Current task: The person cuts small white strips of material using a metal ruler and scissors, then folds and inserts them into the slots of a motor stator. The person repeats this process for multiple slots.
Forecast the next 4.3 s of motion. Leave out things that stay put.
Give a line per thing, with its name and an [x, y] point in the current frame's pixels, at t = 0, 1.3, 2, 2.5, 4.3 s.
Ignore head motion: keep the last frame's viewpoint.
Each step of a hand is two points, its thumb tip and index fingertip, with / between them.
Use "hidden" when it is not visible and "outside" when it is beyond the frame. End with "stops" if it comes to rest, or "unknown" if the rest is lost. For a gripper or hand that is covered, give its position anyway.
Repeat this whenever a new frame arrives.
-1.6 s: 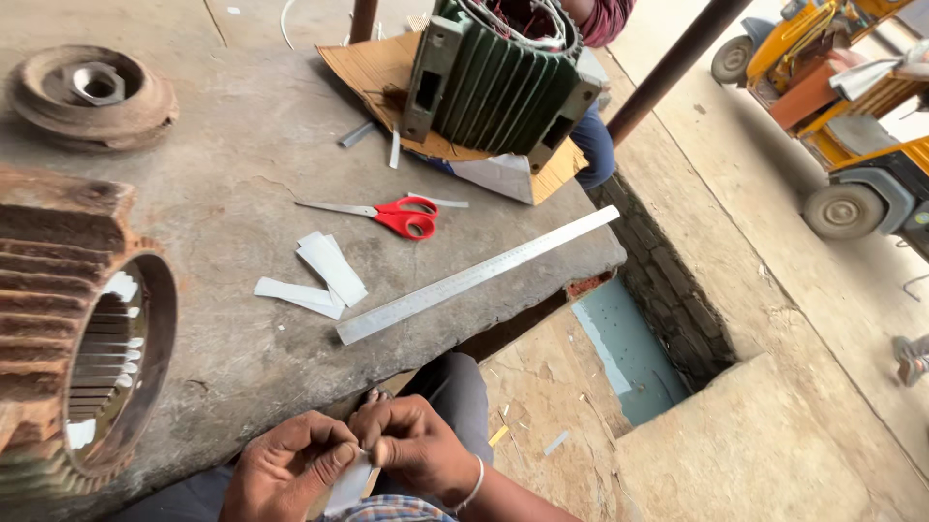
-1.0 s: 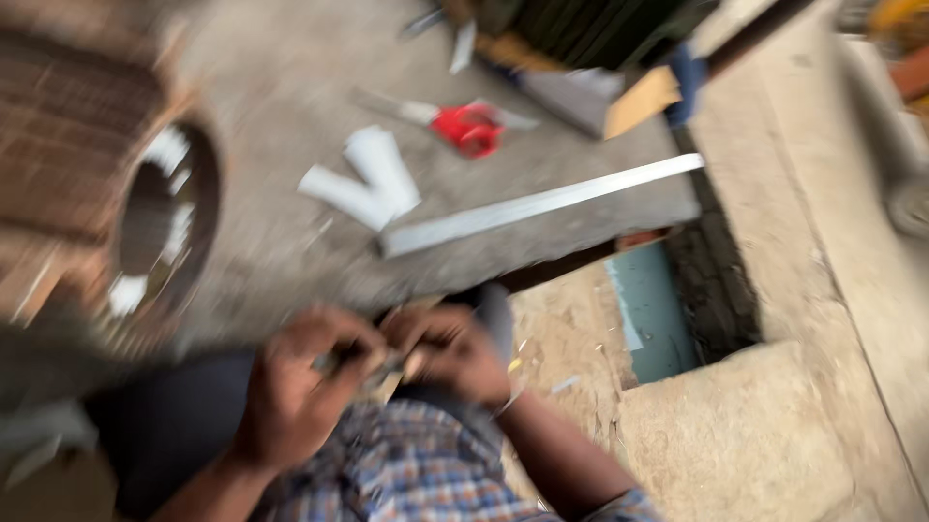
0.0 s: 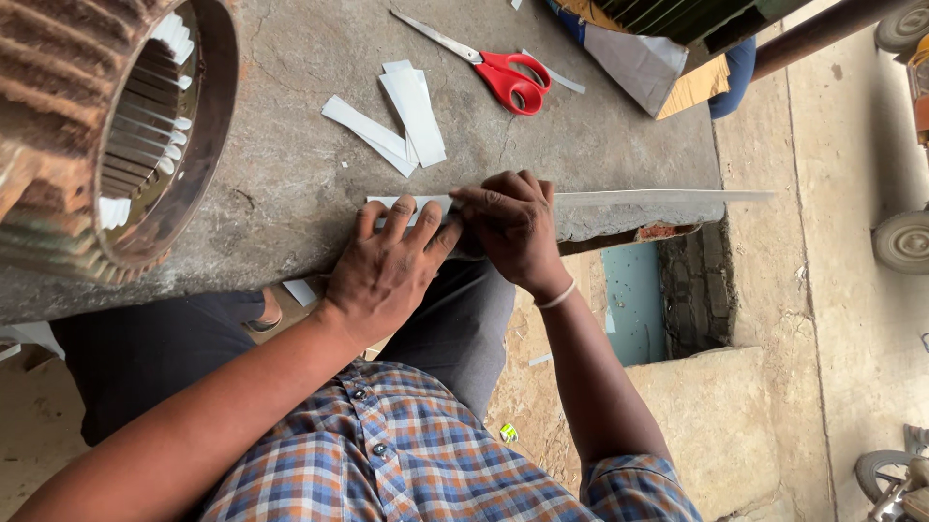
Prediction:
metal ruler: [610, 197] hidden [589, 184] [599, 184] [560, 179]
white insulation strip: [411, 209] [422, 197] [431, 197] [406, 206] [346, 273]
left hand: [439, 259]/[459, 213] [462, 252]/[458, 239] [460, 264]/[457, 196] [455, 265]/[450, 210] [357, 297]/[364, 288]
right hand: [468, 214]/[459, 192] [475, 172]/[475, 154] [479, 181]/[480, 165] [466, 207]/[457, 183] unknown

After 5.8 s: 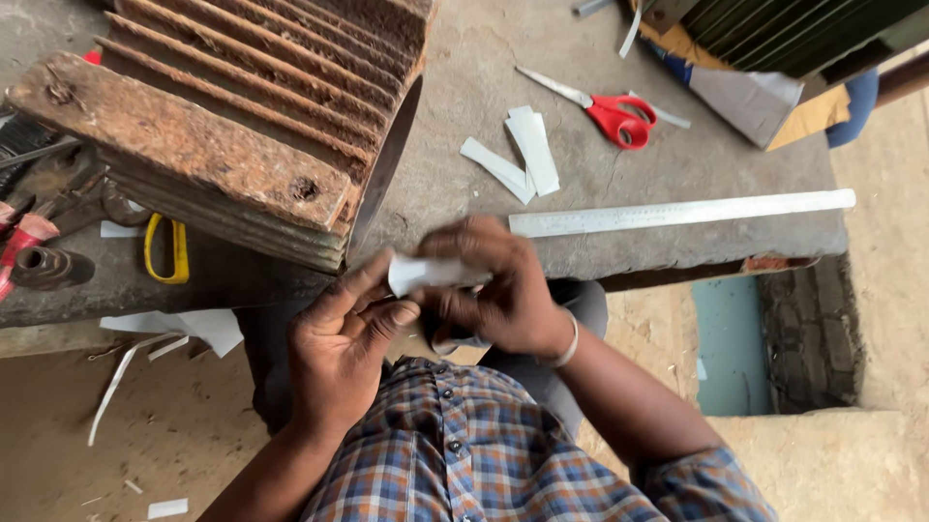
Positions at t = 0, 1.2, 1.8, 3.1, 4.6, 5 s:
white insulation strip: [433, 274] [409, 135] [391, 126] hidden hidden hidden
white insulation strip: hidden hidden hidden hidden [484, 321] [501, 332]
left hand: [404, 312]/[388, 260] [195, 245]/[154, 214] [210, 243]/[176, 217] [202, 247]/[177, 225] [490, 277]/[490, 259] [499, 289]/[496, 274]
right hand: [425, 292]/[421, 245] [400, 151]/[387, 120] [407, 153]/[399, 130] [508, 132]/[509, 108] [499, 305]/[510, 260] [515, 296]/[514, 288]

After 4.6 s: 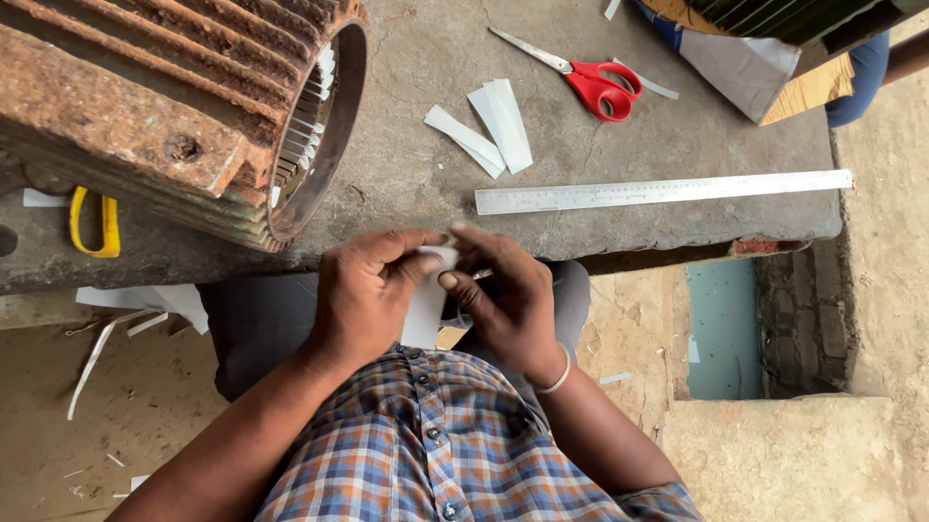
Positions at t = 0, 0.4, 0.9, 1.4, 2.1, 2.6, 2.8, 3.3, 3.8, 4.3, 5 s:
white insulation strip: [425, 300] [445, 312] [448, 315] [453, 315] [439, 300] [421, 304] [415, 302] [435, 265] [449, 293] [467, 329] [468, 314]
left hand: [433, 253]/[434, 234] [443, 266]/[442, 250] [449, 272]/[447, 259] [450, 274]/[447, 262] [439, 268]/[448, 267] [413, 277]/[420, 266] [412, 264]/[416, 253] [446, 248]/[446, 233] [434, 252]/[436, 237] [448, 276]/[447, 255] [473, 278]/[470, 265]
right hand: [442, 283]/[453, 234] [463, 274]/[462, 266] [464, 276]/[461, 260] [467, 271]/[467, 264] [470, 270]/[457, 267] [453, 281]/[443, 279] [454, 284]/[441, 292] [450, 274]/[449, 254] [471, 278]/[472, 266] [493, 290]/[489, 272] [490, 275]/[489, 269]

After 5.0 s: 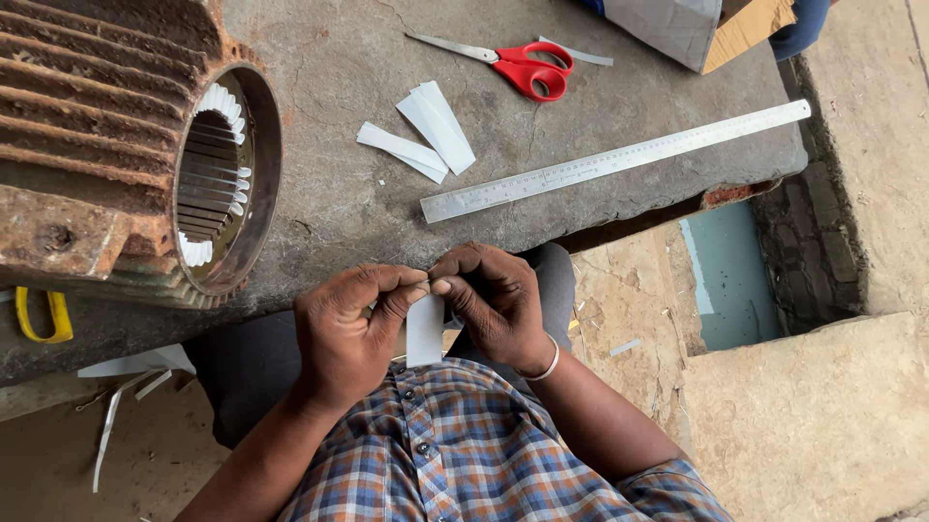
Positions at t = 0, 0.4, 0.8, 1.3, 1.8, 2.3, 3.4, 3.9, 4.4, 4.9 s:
metal ruler: [618, 158] [618, 158] [618, 158] [618, 158] [618, 158] [608, 169] [639, 141] [638, 154] [668, 151] [671, 146]
white insulation strip: [424, 326] [432, 319] [420, 317] [423, 309] [426, 316] [361, 242] [440, 201] [439, 198] [469, 225] [443, 209]
left hand: [421, 289]/[416, 277] [424, 287]/[421, 277] [414, 282]/[423, 280] [415, 280]/[423, 275] [424, 292]/[432, 293] [394, 252]/[404, 241] [465, 242]/[481, 202] [461, 243]/[456, 197] [468, 250]/[482, 236] [471, 260]/[452, 218]
right hand: [438, 282]/[438, 276] [444, 277]/[444, 272] [441, 279]/[434, 277] [445, 268]/[436, 271] [455, 290]/[447, 288] [454, 224]/[446, 183] [487, 175]/[476, 155] [496, 215]/[482, 193] [513, 184]/[507, 172] [512, 183]/[508, 167]

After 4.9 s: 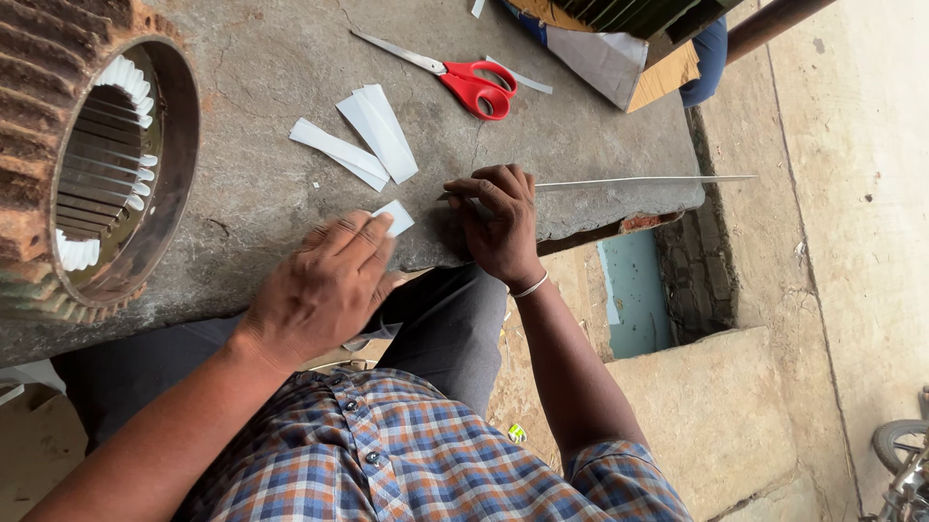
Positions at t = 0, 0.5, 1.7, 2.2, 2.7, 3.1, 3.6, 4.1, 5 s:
metal ruler: [601, 181] [598, 179] [561, 172] [562, 188] [550, 184] stops
white insulation strip: [380, 223] [376, 229] [378, 220] [348, 290] [323, 341] [290, 327] [186, 172] [162, 162] [171, 158]
left hand: [408, 278]/[390, 232] [440, 284]/[423, 226] [397, 260]/[400, 218] [394, 310]/[405, 285] [327, 329]/[323, 321] [262, 353]/[248, 313] [194, 383]/[198, 351] [173, 389]/[186, 367] outside
right hand: [452, 201]/[449, 185] [451, 203]/[446, 187] [429, 212]/[418, 193] [417, 233]/[398, 202] [341, 329]/[336, 316] [271, 371]/[269, 311] [181, 185]/[177, 154] [168, 180]/[154, 146] [190, 188]/[184, 170]

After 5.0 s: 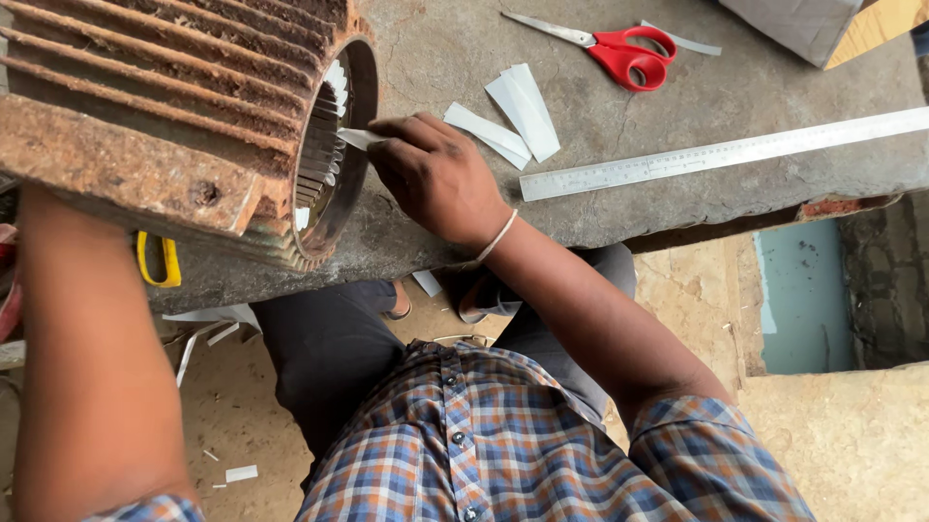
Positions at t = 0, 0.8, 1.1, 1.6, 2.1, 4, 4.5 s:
white insulation strip: [361, 139] [349, 131] [344, 126] [346, 126] hidden hidden hidden
left hand: outside/[104, 4] outside outside outside outside [401, 292]/[404, 278] [410, 299]/[413, 294]
right hand: [373, 165]/[370, 149] [363, 153]/[360, 132] [357, 157]/[347, 125] [362, 130]/[359, 112] [349, 137]/[357, 131] unknown

